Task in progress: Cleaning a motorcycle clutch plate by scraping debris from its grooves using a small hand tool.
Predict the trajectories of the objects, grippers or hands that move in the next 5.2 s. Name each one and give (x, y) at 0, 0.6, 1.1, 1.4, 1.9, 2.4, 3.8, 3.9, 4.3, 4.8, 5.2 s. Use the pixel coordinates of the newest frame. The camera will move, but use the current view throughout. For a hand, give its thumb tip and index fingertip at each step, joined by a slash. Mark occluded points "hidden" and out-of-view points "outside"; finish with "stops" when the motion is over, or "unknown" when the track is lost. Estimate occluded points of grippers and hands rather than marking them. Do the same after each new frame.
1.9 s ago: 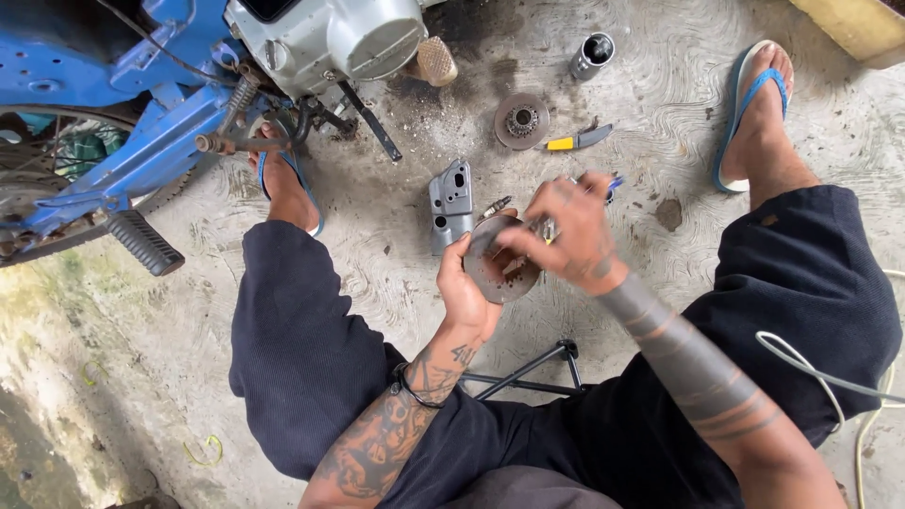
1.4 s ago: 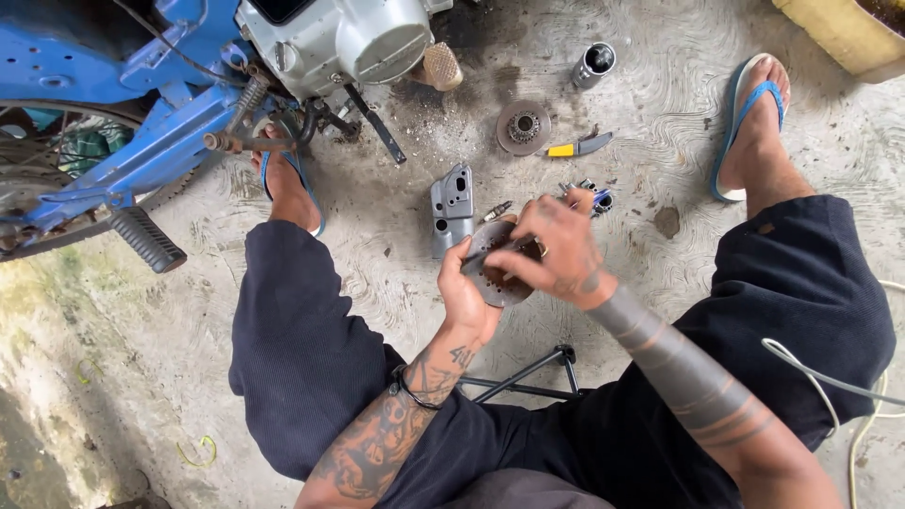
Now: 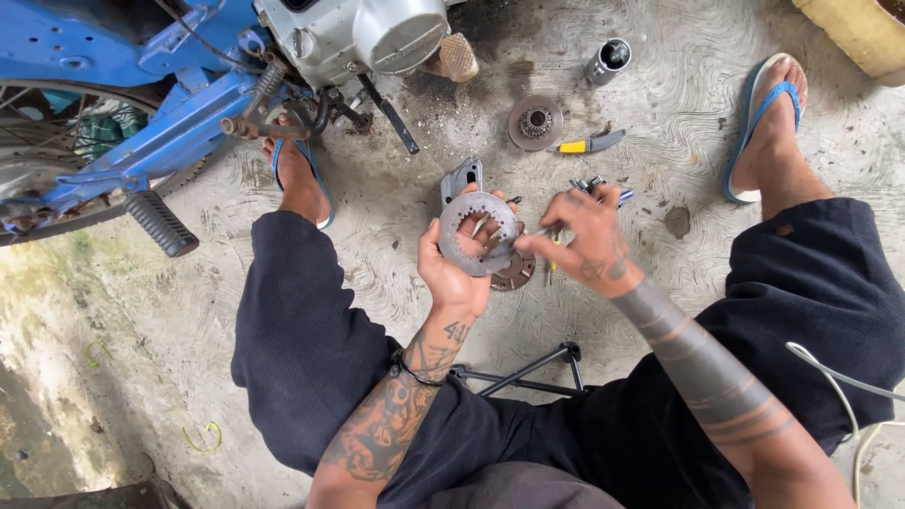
brown toothed clutch plate ring: (478, 233) (484, 228) (483, 248) (498, 245) (485, 234) (494, 242) (510, 246) (512, 245) (518, 249) (517, 251) (527, 257)
toothbrush with blue handle: (566, 223) (629, 181) (679, 231) (625, 253) (630, 179) (603, 221) (617, 221) (632, 198) (616, 202) (598, 202) (593, 224)
left hand: (434, 220)/(473, 185) (447, 205)/(489, 169) (439, 228)/(484, 185) (452, 223)/(502, 179) (442, 215)/(490, 172) (448, 220)/(498, 178) (470, 216)/(528, 190) (470, 215)/(528, 187) (472, 218)/(527, 189) (482, 224)/(528, 196) (489, 226)/(538, 205)
right hand: (509, 246)/(544, 227) (563, 197)/(607, 179) (579, 230)/(634, 213) (547, 259)/(590, 235) (554, 187)/(597, 170) (521, 261)/(565, 234) (538, 246)/(581, 225) (561, 217)/(602, 201) (544, 218)/(588, 201) (523, 222)/(566, 202) (521, 254)/(564, 227)

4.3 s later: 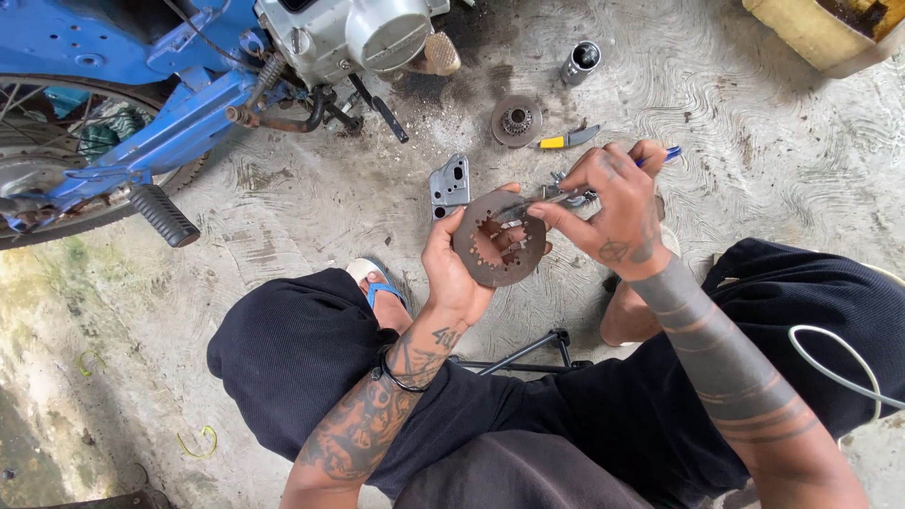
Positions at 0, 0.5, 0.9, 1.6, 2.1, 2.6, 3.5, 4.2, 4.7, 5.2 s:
brown toothed clutch plate ring: (501, 238) (500, 241) (510, 246) (522, 245) (510, 223) (487, 208) (428, 236) (428, 239) (460, 229) (499, 245)
toothbrush with blue handle: (588, 185) (568, 184) (563, 203) (565, 201) (571, 217) (617, 198) (566, 240) (580, 253) stops
yellow and clear tester screwdriver: (536, 243) (536, 243) (536, 243) (536, 243) (536, 243) (536, 243) (536, 243) (541, 208) (541, 176) (704, 327)
left hand: (456, 208)/(508, 180) (465, 215)/(509, 188) (472, 217)/(518, 196) (490, 226)/(513, 204) (471, 205)/(502, 189) (447, 197)/(469, 180) (418, 264)/(407, 216) (421, 243)/(414, 208) (440, 223)/(444, 197) (469, 241)/(478, 200)
right hand: (524, 206)/(565, 189) (503, 209)/(544, 190) (503, 240)/(543, 214) (567, 172)/(564, 198) (559, 214)/(554, 221) (615, 187)/(617, 202) (572, 241)/(579, 244) (540, 247)/(555, 242) (541, 200)/(540, 205) (588, 249)/(607, 243)

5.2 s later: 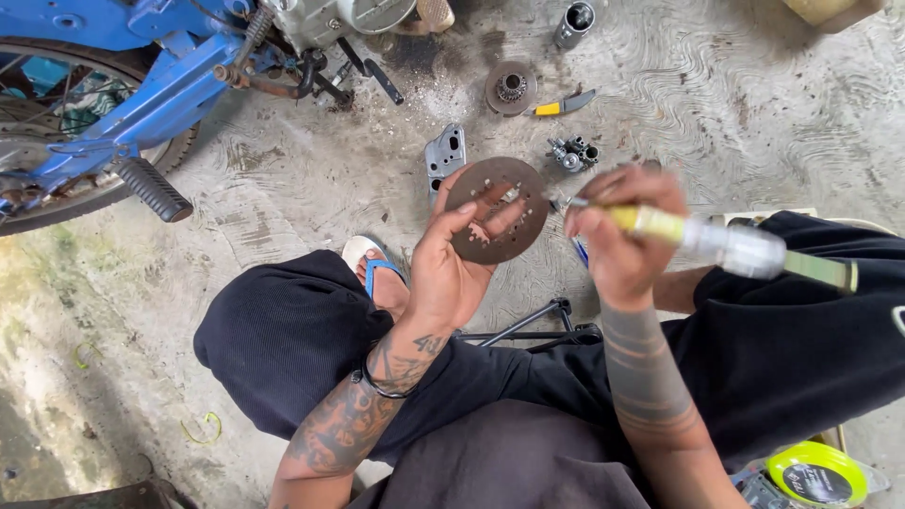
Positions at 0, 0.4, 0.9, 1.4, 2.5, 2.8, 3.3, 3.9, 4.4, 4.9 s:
brown toothed clutch plate ring: (496, 211) (523, 245) stops
yellow and clear tester screwdriver: (703, 239) (636, 340) (667, 221) (630, 194) (607, 213) (602, 220) (600, 232) (605, 229) (627, 222) (625, 227)
left hand: (467, 208)/(473, 168) (506, 243)/(521, 197) (506, 252)/(518, 207) (507, 252)/(511, 238) (502, 242)/(507, 231) (504, 242)/(511, 228) (506, 249)/(517, 224) (507, 245)/(520, 223) (507, 247)/(519, 216) (502, 243)/(513, 212)
right hand: (585, 207)/(604, 199) (532, 259)/(547, 257) (541, 260)/(550, 263) (535, 255)/(543, 258) (529, 232)/(535, 237) (530, 233)/(536, 238) (535, 233)/(541, 239) (533, 229)/(540, 235) (536, 232)/(541, 240) (533, 226)/(534, 238)

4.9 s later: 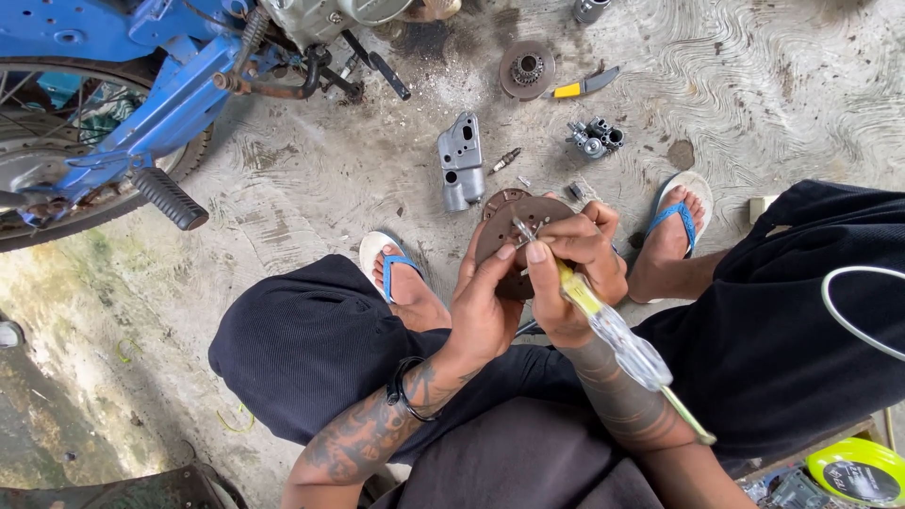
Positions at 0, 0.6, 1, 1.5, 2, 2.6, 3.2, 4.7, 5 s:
brown toothed clutch plate ring: (526, 247) (532, 247) (530, 246) (532, 244) (528, 241) (505, 209) (514, 214) (524, 185) (537, 200)
yellow and clear tester screwdriver: (604, 321) (604, 317) (596, 311) (597, 310) (607, 315) (612, 294) (645, 265) (652, 284) (644, 320)
left hand: (505, 247)/(517, 213) (511, 242)/(522, 212) (511, 243)/(521, 219) (512, 239)/(524, 217) (510, 235)/(521, 214) (471, 195)/(490, 186) (481, 189)/(481, 163) (475, 203)/(488, 168) (491, 216)/(507, 180)
right hand: (535, 234)/(537, 246) (544, 228)/(545, 242) (536, 226)/(540, 236) (538, 221)/(543, 231) (539, 231)/(541, 248) (552, 227)/(549, 229) (546, 216)/(538, 219) (560, 227)/(585, 207) (580, 249)/(581, 231)

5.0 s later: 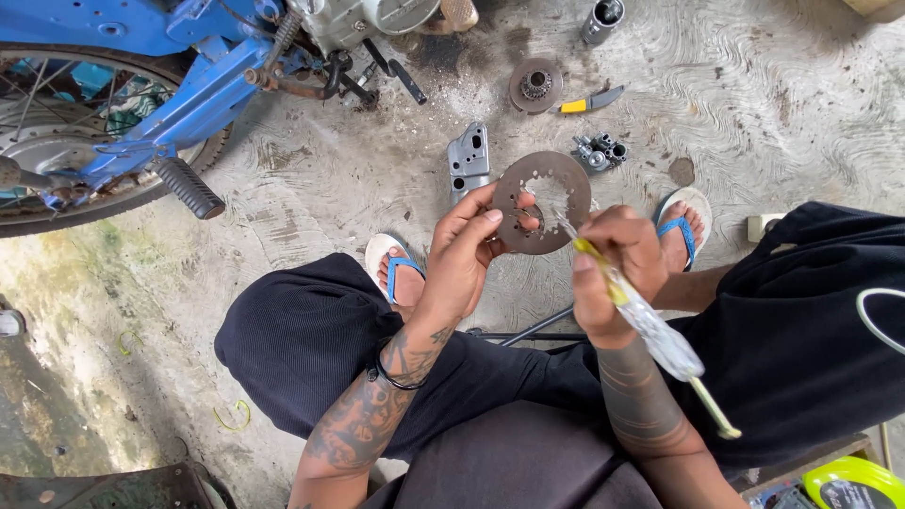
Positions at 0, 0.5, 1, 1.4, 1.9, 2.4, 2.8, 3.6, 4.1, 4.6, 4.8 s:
yellow and clear tester screwdriver: (639, 314) (568, 290) (564, 284) (557, 283) (573, 279) (547, 295) (561, 294) (558, 299) (567, 295) (570, 294) (576, 291)
left hand: (496, 215)/(512, 183) (491, 224)/(507, 192) (483, 208)/(500, 178) (486, 209)/(502, 181) (489, 210)/(504, 179) (489, 210)/(502, 181) (482, 209)/(495, 180) (477, 210)/(490, 178) (483, 207)/(497, 180) stops
right hand: (580, 245)/(581, 229) (517, 234)/(526, 228) (523, 248)/(543, 235) (525, 247)/(537, 238) (544, 236)/(555, 235) (511, 261)/(521, 257) (522, 258)/(537, 254) (519, 262)/(533, 260) (529, 255)/(547, 251) (533, 258)/(547, 252) (541, 255)/(554, 247)

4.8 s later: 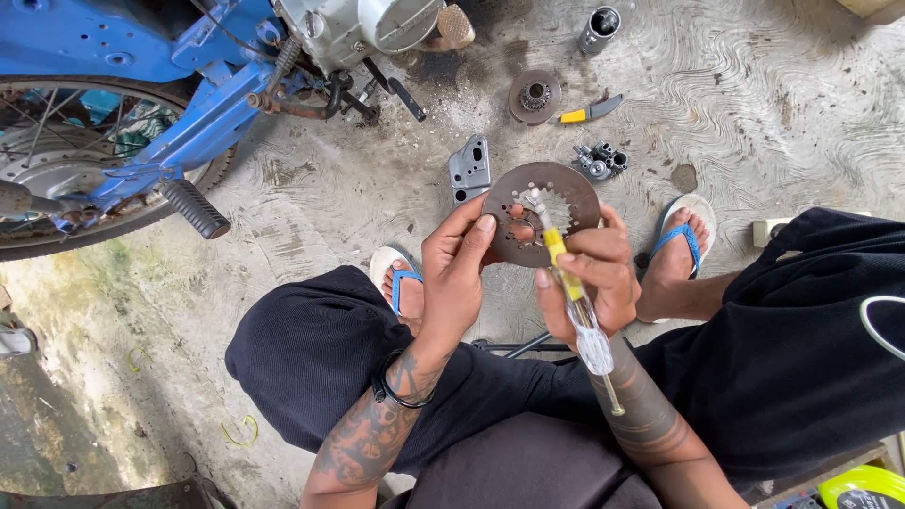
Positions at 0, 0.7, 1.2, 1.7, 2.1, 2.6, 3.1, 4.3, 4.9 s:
brown toothed clutch plate ring: (540, 213) (542, 218) (541, 220) (541, 220) (543, 221) (534, 215) (495, 190) (384, 229) (402, 224)
toothbrush with blue handle: (618, 256) (618, 256) (618, 256) (618, 256) (618, 256) (618, 256) (618, 256) (618, 256) (571, 211)
yellow and clear tester screwdriver: (577, 300) (589, 285) (581, 287) (581, 281) (567, 298) (564, 298) (705, 246) (542, 154) (527, 145)
left hand: (487, 217)/(501, 194) (490, 222)/(504, 196) (494, 222)/(509, 198) (497, 223)/(509, 197) (493, 224)/(506, 199) (484, 221)/(497, 194) (455, 208)/(454, 176) (349, 213)/(364, 217) (373, 223)/(379, 209)
right hand: (542, 264)/(555, 257) (552, 252)/(569, 246) (536, 253)/(552, 245) (543, 245)/(557, 239) (519, 263)/(533, 261) (514, 266)/(530, 262) (680, 213)/(696, 206) (539, 173)/(552, 150) (579, 236)/(601, 222)

